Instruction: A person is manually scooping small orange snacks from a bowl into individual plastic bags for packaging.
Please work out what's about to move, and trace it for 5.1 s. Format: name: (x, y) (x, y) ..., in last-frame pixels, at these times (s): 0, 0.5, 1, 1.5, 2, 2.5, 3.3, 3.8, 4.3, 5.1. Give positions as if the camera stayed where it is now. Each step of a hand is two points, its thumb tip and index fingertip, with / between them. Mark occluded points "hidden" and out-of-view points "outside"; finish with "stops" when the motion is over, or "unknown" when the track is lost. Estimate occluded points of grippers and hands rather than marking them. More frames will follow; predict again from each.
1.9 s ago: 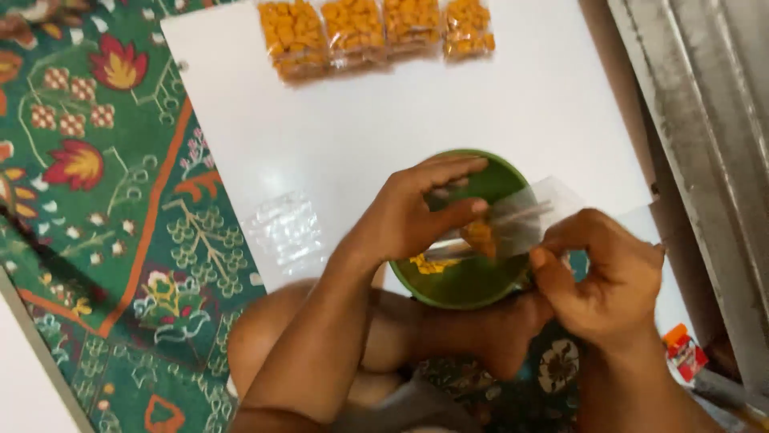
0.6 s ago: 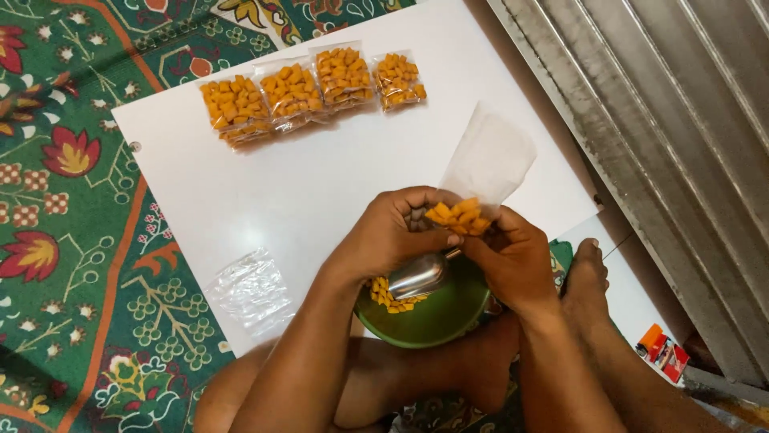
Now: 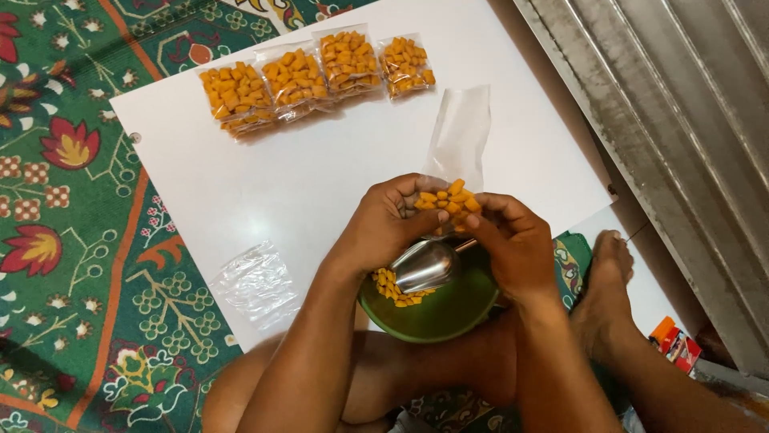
clear plastic bag with orange snacks: (455, 171) (454, 180) (452, 180) (453, 180) (453, 184) (459, 183) (464, 183) (471, 189) (476, 191) (463, 208)
left hand: (440, 219)/(447, 193) (434, 230)/(446, 190) (434, 223)/(443, 189) (438, 237)/(450, 190) (438, 229)/(448, 194) (438, 219)/(446, 191) (433, 210)/(444, 186) (440, 213)/(449, 196) (453, 223)/(455, 205) (451, 240)/(456, 220)
right hand: (471, 217)/(472, 200) (461, 224)/(470, 206) (465, 219)/(471, 214) (450, 235)/(464, 208) (459, 221)/(467, 208) (467, 207)/(466, 205) (461, 208)/(464, 200) (475, 195)/(468, 197) (488, 188)/(483, 197) (513, 155)/(513, 155)

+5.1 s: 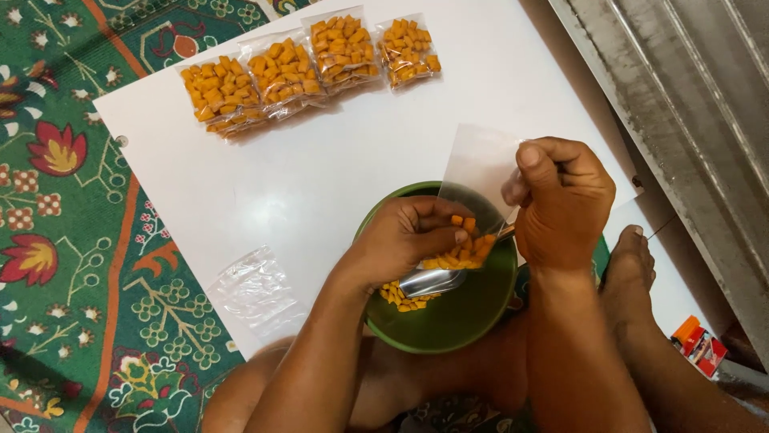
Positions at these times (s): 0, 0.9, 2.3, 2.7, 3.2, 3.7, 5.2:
clear plastic bag with orange snacks: (475, 204) (445, 170) (445, 172) (449, 172) (448, 171) (450, 175) (451, 161)
left hand: (461, 238)/(467, 216) (439, 194)/(447, 181) (438, 193)/(445, 182) (436, 194)/(444, 182) (435, 191)/(443, 179) (436, 193)/(445, 183) (440, 182)/(445, 174)
right hand: (530, 148)/(530, 147) (492, 201)/(469, 195) (456, 222)/(459, 213) (456, 222)/(458, 215) (448, 238)/(454, 216) (459, 229)/(461, 217) (471, 198)/(460, 205)

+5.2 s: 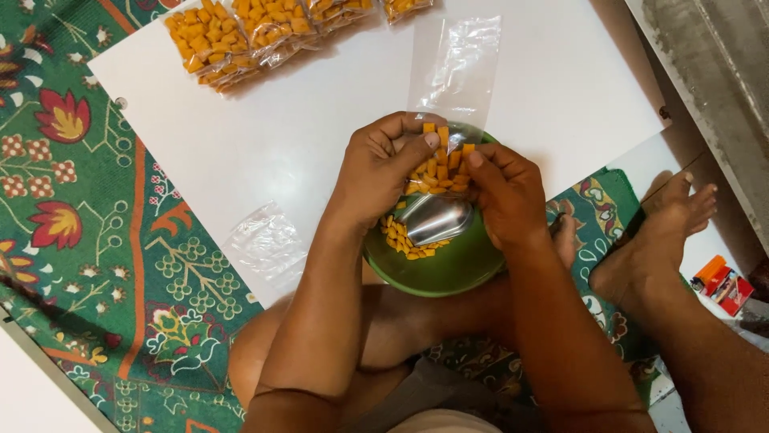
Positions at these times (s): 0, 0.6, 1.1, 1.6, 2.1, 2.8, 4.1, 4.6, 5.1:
right hand: (474, 155)/(463, 163) (453, 177)/(463, 167) (442, 199)/(459, 167) (447, 178)/(458, 170) (441, 176)/(454, 165) (481, 164)/(474, 154) (478, 176)/(472, 161) (464, 170)/(464, 163) (460, 184)/(459, 166)

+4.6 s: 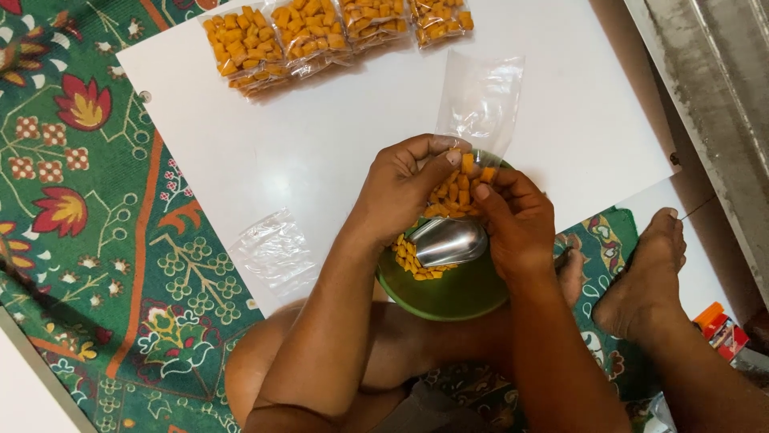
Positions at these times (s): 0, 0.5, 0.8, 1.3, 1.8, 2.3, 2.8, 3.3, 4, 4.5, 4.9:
left hand: (456, 152)/(469, 147) (456, 150)/(470, 144) (458, 152)/(470, 145) (456, 152)/(467, 145) (458, 157)/(470, 149) (458, 158)/(471, 150) (454, 158)/(469, 151) (450, 156)/(464, 149) (448, 152)/(466, 158) (452, 151)/(467, 170) (454, 152)/(474, 172)
right hand: (483, 187)/(483, 181) (479, 201)/(479, 183) (471, 200)/(473, 181) (463, 202)/(470, 189) (482, 184)/(482, 171) (486, 183)/(490, 160) (459, 206)/(488, 159) (447, 222)/(487, 159) (450, 211)/(502, 148) (456, 200)/(513, 143) (478, 180)/(530, 133)

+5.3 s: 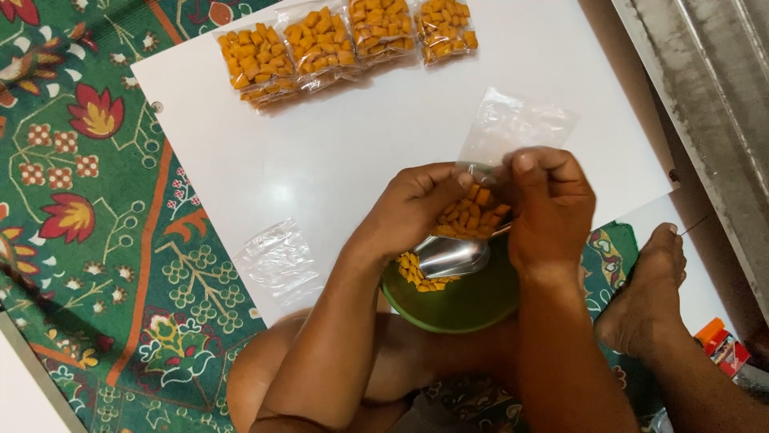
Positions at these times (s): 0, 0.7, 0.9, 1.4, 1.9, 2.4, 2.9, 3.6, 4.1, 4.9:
clear plastic bag with orange snacks: (495, 168) (498, 184) (491, 193) (486, 196) (482, 201) (483, 198) (485, 200) (483, 173) (466, 150) (465, 145)
metal scoop: (452, 256) (452, 256) (452, 256) (452, 256) (452, 256) (452, 256) (452, 256) (452, 256) (438, 247) (429, 232)
left hand: (468, 181)/(483, 193) (474, 213)/(485, 203) (473, 215)/(485, 198) (477, 209)/(479, 208) (477, 205)/(478, 207) (475, 208)/(477, 209) (476, 208)/(477, 209) (465, 192)/(474, 183) (455, 171)/(458, 158) (453, 167)/(456, 155)
right hand: (522, 162)/(524, 160) (543, 163)/(573, 110) (539, 162)/(559, 135) (519, 177)/(546, 142) (524, 174)/(534, 158) (517, 173)/(538, 140) (519, 181)/(527, 170) (523, 196)/(527, 194) (454, 233)/(475, 241) (474, 206)/(470, 207)

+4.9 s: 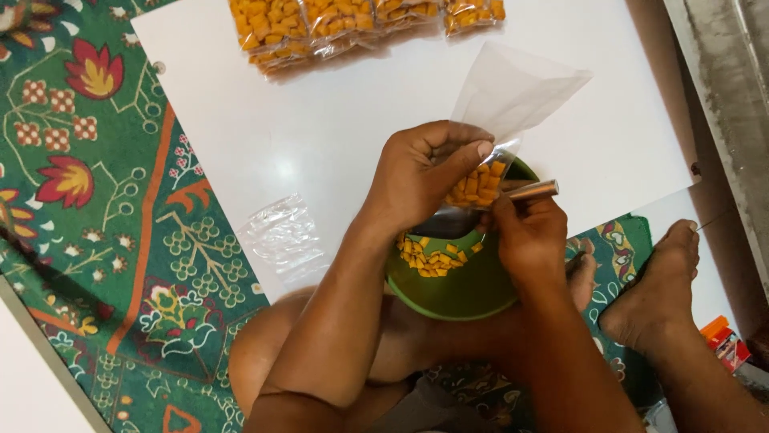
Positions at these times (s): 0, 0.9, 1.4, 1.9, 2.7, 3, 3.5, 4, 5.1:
clear plastic bag with orange snacks: (500, 126) (502, 124) (500, 127) (501, 122) (504, 181) (507, 206) (511, 210) (513, 193) (525, 184)
metal scoop: (457, 220) (469, 220) (448, 228) (445, 234) (666, 220) (753, 152) (719, 157) outside (521, 239)
left hand: (485, 150)/(487, 137) (486, 150)/(489, 137) (486, 151)/(489, 140) (486, 149)/(489, 137) (488, 191)/(499, 183) (488, 215)/(501, 208) (495, 218)/(510, 204) (502, 211)/(514, 186) (504, 206)/(521, 181)
right hand: (499, 192)/(494, 194) (518, 194)/(514, 197) (486, 203)/(485, 209) (496, 202)/(501, 196) outside/(754, 143) outside outside outside (606, 229)/(617, 159)

